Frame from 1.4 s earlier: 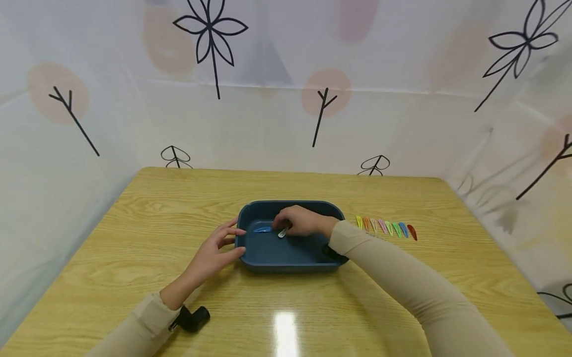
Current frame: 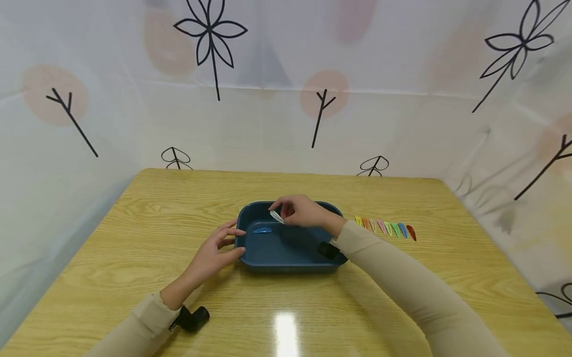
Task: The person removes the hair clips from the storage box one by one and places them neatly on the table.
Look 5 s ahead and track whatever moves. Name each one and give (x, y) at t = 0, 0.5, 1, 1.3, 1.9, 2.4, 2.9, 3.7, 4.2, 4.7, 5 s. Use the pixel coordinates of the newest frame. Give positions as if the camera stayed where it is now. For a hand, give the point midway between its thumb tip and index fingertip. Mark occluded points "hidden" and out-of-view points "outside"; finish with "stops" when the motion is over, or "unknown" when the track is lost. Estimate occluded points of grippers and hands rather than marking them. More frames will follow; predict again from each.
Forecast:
white hair clip: (276, 216) (287, 202) (307, 200) (321, 200) (354, 202) (375, 209) (398, 216) (417, 230) stops
right hand: (284, 216) (294, 201) (315, 198) (330, 198) (363, 201) (386, 209) (408, 216) (425, 228) (431, 232) (433, 229) (426, 221)

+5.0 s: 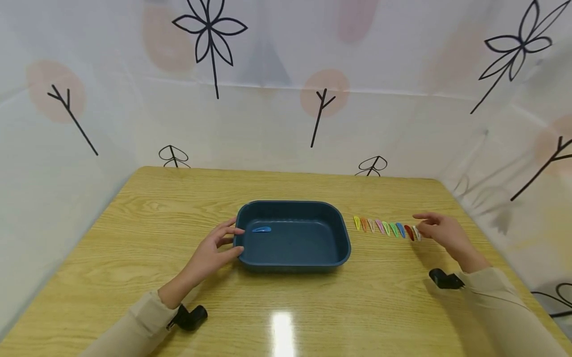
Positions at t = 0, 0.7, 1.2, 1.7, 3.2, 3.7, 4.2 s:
right hand: (424, 221) (391, 206) (366, 201) (338, 197) (276, 212) (273, 227) (271, 234)

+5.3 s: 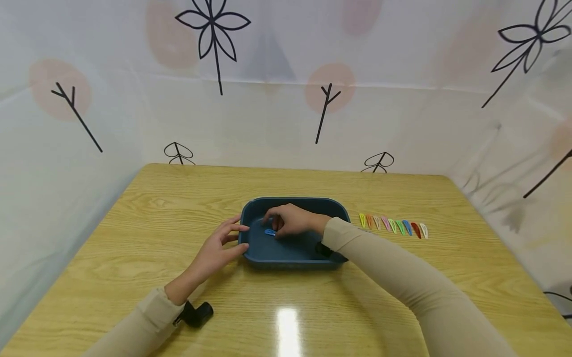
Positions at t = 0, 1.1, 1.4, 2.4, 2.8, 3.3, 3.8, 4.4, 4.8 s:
blue hair clip: (271, 232) (274, 213) (281, 206) (332, 199) (355, 205) (373, 207) (391, 210) (410, 214) (423, 217)
right hand: (276, 230) (281, 214) (288, 207) (340, 199) (362, 205) (381, 208) (399, 209) (420, 213) (431, 218)

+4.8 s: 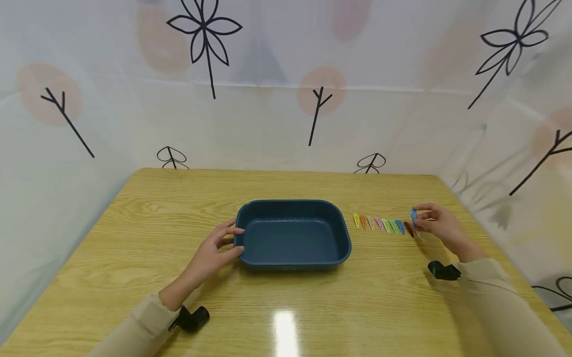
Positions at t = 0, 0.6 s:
blue hair clip: (415, 216) (423, 225)
right hand: (422, 217) (432, 224)

